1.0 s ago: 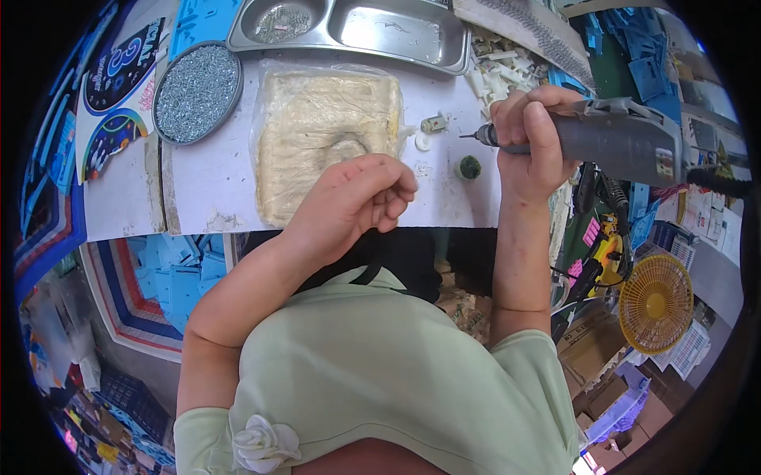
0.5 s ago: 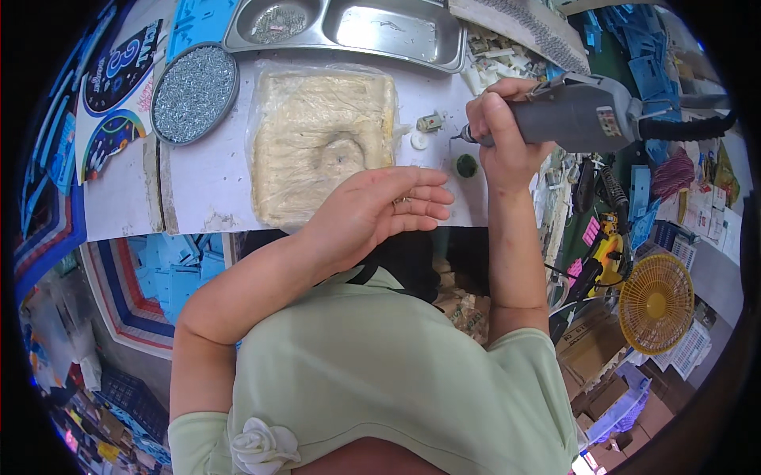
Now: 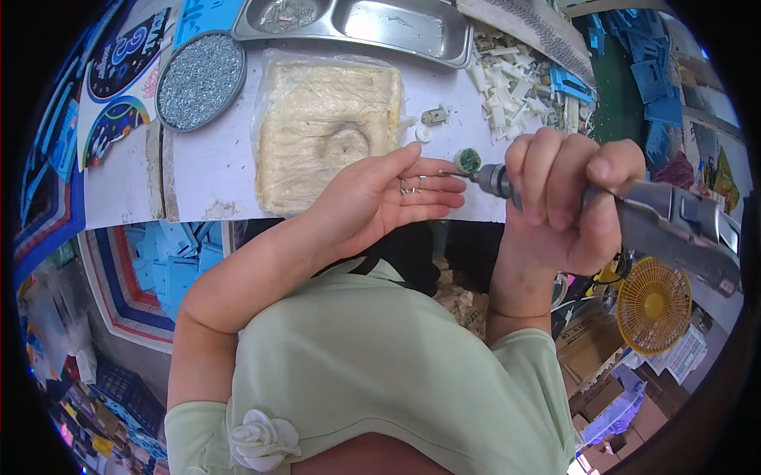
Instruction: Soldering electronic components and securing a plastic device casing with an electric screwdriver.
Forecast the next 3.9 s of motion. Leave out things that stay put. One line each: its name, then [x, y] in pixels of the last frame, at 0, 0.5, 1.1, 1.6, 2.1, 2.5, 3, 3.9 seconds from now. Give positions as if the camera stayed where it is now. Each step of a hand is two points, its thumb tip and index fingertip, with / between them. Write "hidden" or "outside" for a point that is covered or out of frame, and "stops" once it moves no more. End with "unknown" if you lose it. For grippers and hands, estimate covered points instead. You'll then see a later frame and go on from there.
gray electric screwdriver: [630, 216] [574, 189] [589, 87] [604, 15] [604, 6] hidden hidden hidden
blue plastic casing with circuit board: hidden hidden hidden hidden hidden hidden [308, 148] [339, 129]
left hand: [413, 143]/[450, 171] [315, 213]/[323, 248] [196, 93]/[200, 74] unknown
right hand: [603, 215]/[596, 158] [581, 207]/[570, 139] [526, 80]/[507, 39] outside outside outside [437, 92]/[395, 88] [383, 121]/[408, 138]

